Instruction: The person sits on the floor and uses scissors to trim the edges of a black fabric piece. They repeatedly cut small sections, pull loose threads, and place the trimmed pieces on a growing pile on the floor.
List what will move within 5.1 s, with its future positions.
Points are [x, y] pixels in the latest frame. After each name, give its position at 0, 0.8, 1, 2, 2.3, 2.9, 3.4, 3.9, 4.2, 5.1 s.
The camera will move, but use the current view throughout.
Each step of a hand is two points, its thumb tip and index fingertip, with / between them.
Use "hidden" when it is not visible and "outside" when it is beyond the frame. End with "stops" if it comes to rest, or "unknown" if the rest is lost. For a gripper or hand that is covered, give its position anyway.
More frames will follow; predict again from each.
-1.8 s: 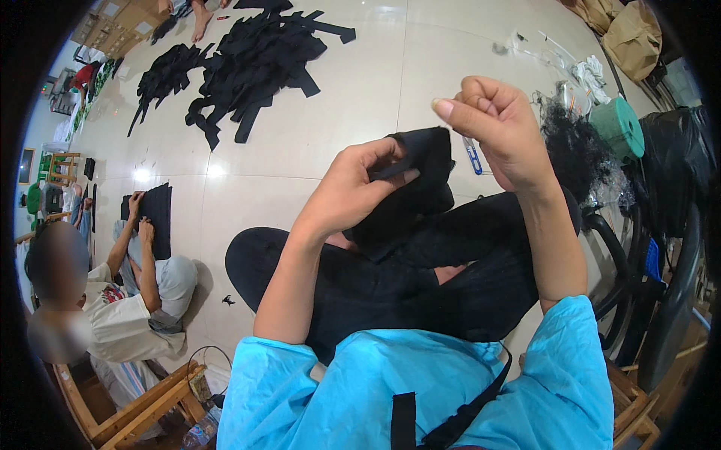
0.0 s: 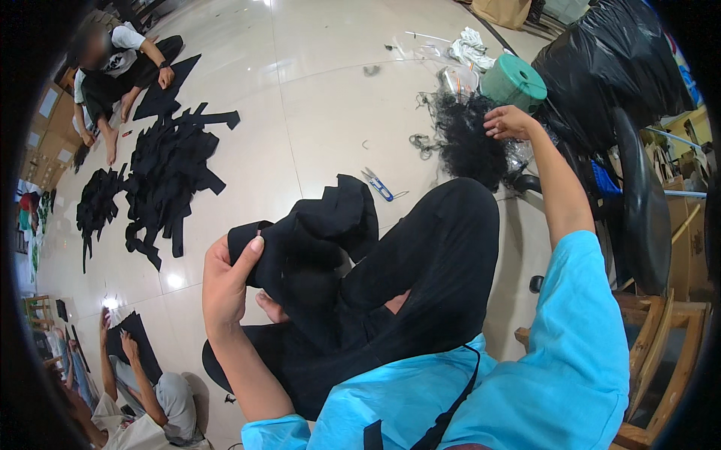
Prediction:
black fabric piece: [315, 242] [301, 266] [294, 269] [299, 259] [300, 258] [301, 258] [301, 258] [301, 257] [301, 256] [312, 258]
left hand: [260, 236]/[265, 237] [286, 234]/[293, 235] [271, 232]/[285, 234] [272, 221]/[287, 224] [275, 223]/[289, 224] [275, 224]/[291, 224] [276, 225]/[291, 223] [277, 225]/[292, 227] [276, 226]/[291, 226] [306, 241]/[304, 234]
right hand: [499, 131]/[489, 126] [315, 259]/[305, 223] [293, 274]/[297, 248] [298, 215]/[297, 215] [298, 214]/[297, 216] [303, 209]/[301, 213] [301, 214]/[300, 218] [300, 213]/[299, 217] [303, 207]/[300, 212] [337, 130]/[337, 134]

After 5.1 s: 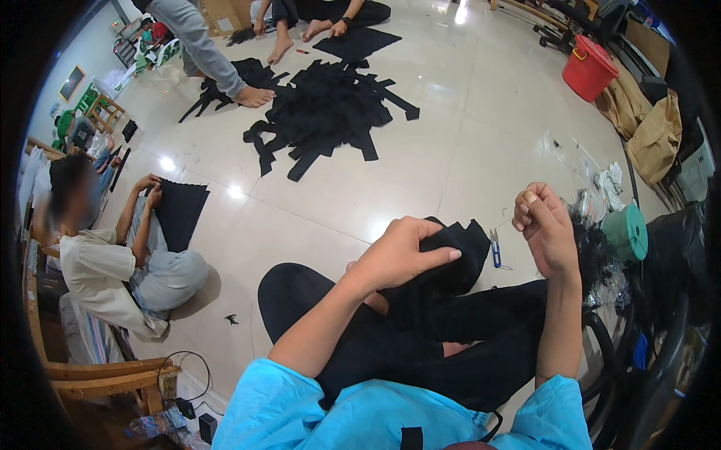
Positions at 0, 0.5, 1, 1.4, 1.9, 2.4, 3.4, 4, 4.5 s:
black fabric piece: [445, 270] [445, 267] [436, 273] [447, 270] [437, 277] [442, 274] [430, 271] [432, 271] [426, 273]
left hand: [455, 254]/[448, 248] [451, 254]/[442, 251] [443, 251]/[434, 249] [450, 260]/[442, 256] [454, 262]/[446, 258] [443, 274]/[426, 268] [416, 270]/[402, 264] [435, 266]/[415, 264] [431, 265]/[412, 261]
right hand: [530, 194]/[526, 196] [557, 189]/[552, 188] [469, 253]/[482, 257] [554, 182]/[551, 200] [467, 246]/[478, 248] [493, 227]/[522, 237] [472, 251]/[488, 253] [570, 171]/[564, 190] [488, 243]/[504, 250]

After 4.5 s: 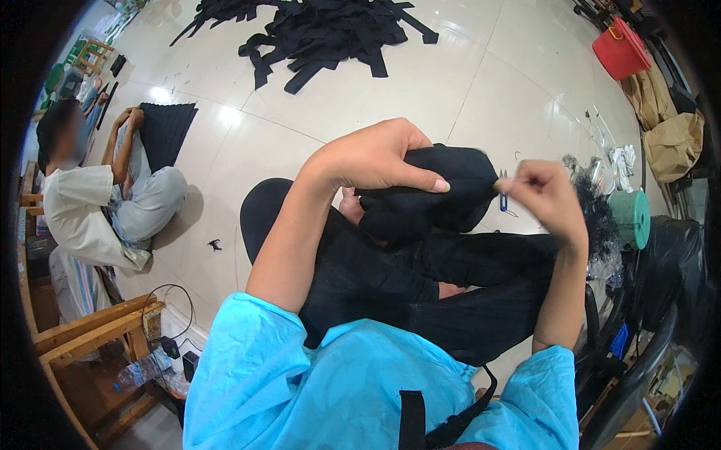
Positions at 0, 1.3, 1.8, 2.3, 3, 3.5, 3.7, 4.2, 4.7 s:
black fabric piece: [437, 200] [445, 196] [442, 200] [437, 185] [451, 179] [438, 173] [424, 176] [411, 174] [422, 182]
black fabric strip: hidden hidden hidden hidden [468, 133] [448, 118] [428, 118] [391, 117] [315, 112]
left hand: [447, 191]/[423, 183] [435, 196]/[425, 185] [450, 194]/[441, 177] [437, 174]/[437, 157] [436, 166]/[424, 149] [411, 142]/[398, 135] [391, 133]/[379, 126] [396, 121]/[386, 121] outside
right hand: [509, 179]/[523, 190] [553, 147]/[577, 172] [618, 140]/[617, 144] [565, 139]/[566, 146] [560, 145]/[581, 169] [611, 153]/[619, 174] [614, 179]/[614, 192] [585, 215]/[580, 215] [581, 241]/[585, 242]

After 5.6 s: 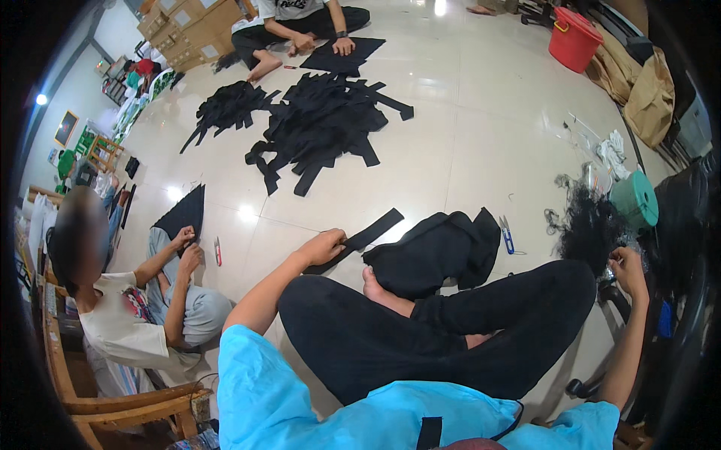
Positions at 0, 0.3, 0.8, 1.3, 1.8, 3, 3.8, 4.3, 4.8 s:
black fabric piece: [434, 250] [434, 250] [434, 250] [442, 242] [440, 194] [446, 223] [439, 224] [423, 227] [421, 227]
black fabric strip: [351, 244] [295, 173] hidden hidden hidden hidden hidden hidden hidden
blue-handled thread snips: [507, 236] [507, 236] [507, 236] [507, 236] [507, 236] [507, 236] [507, 236] [507, 241] [482, 158]
left hand: [344, 246]/[344, 238] [297, 147]/[290, 147] [383, 156]/[366, 160] [437, 212]/[440, 203] [364, 190]/[367, 158] [456, 175]/[447, 177] [433, 159]/[434, 168] [408, 170]/[414, 179] [420, 187]/[412, 175]
right hand: [613, 265]/[615, 258] [608, 254]/[610, 247] [603, 242]/[608, 224] [546, 190]/[550, 166] [425, 131]/[411, 89] [477, 186]/[467, 172] [487, 160]/[486, 167] [504, 224]/[509, 220] [482, 165]/[483, 167]

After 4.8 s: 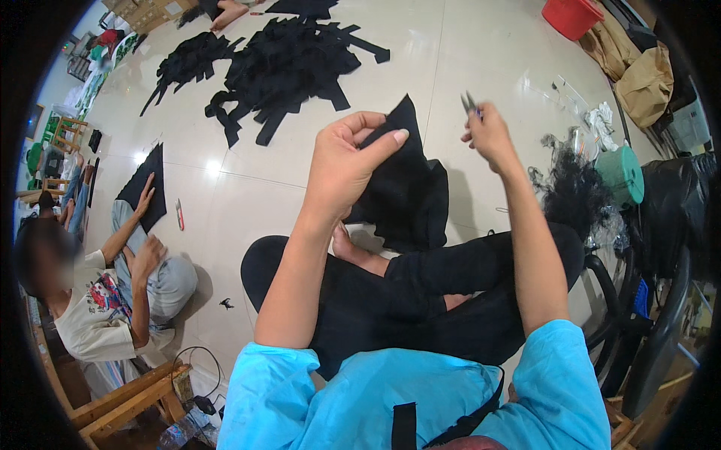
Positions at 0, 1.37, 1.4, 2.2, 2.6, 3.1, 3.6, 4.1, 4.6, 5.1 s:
black fabric piece: [403, 186] [408, 203] [407, 203] [407, 193] [406, 191] [405, 190] [412, 186] [429, 192] [427, 189] [423, 187]
blue-handled thread snips: [473, 110] [439, 176] [440, 176] [442, 173] [448, 168] [446, 170] [490, 147] [499, 144] [495, 142] [502, 139]
left hand: [403, 137]/[393, 123] [416, 152]/[413, 142] [416, 152]/[413, 142] [414, 148]/[411, 133] [410, 141]/[411, 131] [408, 136]/[407, 127] [403, 135]/[404, 126] [433, 166]/[427, 159] [428, 136]/[431, 142] [418, 132]/[422, 133]
right hand: [469, 117]/[471, 120] [444, 150]/[425, 185] [446, 149]/[426, 184] [446, 148]/[428, 184] [452, 144]/[433, 180] [450, 145]/[428, 180] [474, 127]/[454, 137] [457, 129]/[450, 146] [460, 127]/[451, 140] [499, 125]/[465, 131]

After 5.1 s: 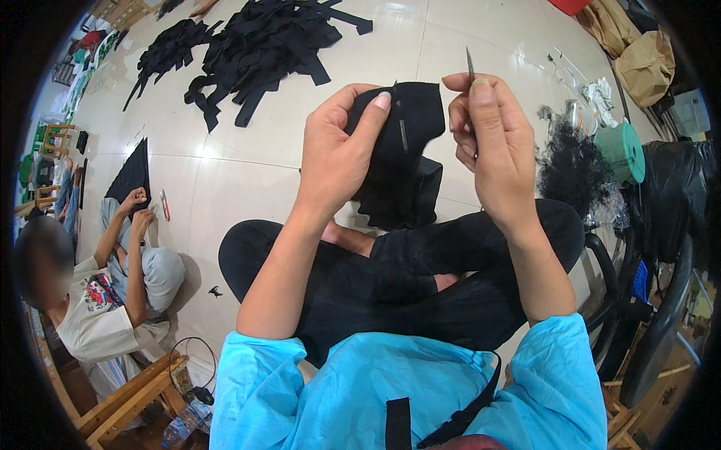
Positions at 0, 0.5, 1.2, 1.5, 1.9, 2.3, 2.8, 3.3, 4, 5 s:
blue-handled thread snips: [472, 90] [432, 131] [433, 133] [434, 134] [431, 137] [447, 107] [462, 105] [475, 73] [425, 123] [411, 115]
left hand: [387, 99]/[394, 100] [389, 98]/[397, 101] [394, 106]/[400, 107] [395, 110]/[399, 109] [397, 116]/[399, 115] [399, 110]/[405, 113] [394, 102]/[399, 109] [389, 99]/[395, 103] [378, 91]/[390, 95] [385, 96]/[393, 105]
right hand: [479, 85]/[441, 95] [433, 102]/[407, 141] [432, 103]/[412, 144] [432, 104]/[414, 143] [432, 107]/[415, 143] [421, 107]/[412, 114] [431, 105]/[427, 106] [471, 78]/[441, 85] [433, 99]/[409, 147] [420, 106]/[410, 150]

